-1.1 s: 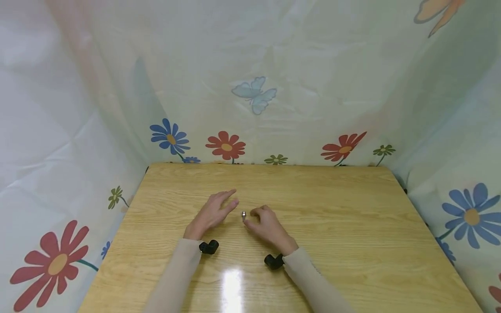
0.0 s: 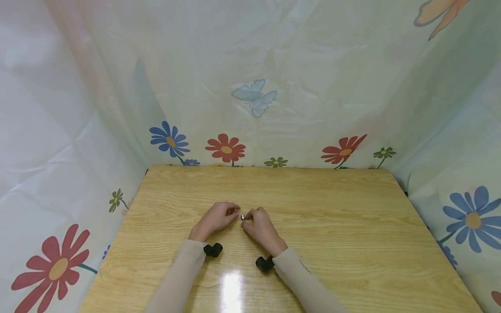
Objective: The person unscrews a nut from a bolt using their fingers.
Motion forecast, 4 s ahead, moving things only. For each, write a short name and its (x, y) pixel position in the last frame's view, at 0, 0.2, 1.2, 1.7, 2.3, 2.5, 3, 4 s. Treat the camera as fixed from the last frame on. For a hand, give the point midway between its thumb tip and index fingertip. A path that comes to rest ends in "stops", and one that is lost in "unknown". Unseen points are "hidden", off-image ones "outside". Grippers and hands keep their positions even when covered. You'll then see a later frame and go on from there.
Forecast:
silver metal bolt: (243, 218) (243, 218) (245, 219) (252, 215) (256, 212) (257, 210) (258, 207) (260, 212)
small silver nut: (243, 217) (243, 217) (244, 219) (251, 215) (255, 212) (256, 210) (257, 207) (261, 212)
left hand: (251, 211) (251, 213) (255, 220) (260, 215) (265, 211) (267, 210) (268, 208) (270, 213)
right hand: (255, 222) (255, 222) (258, 220) (265, 217) (269, 212) (271, 211) stops

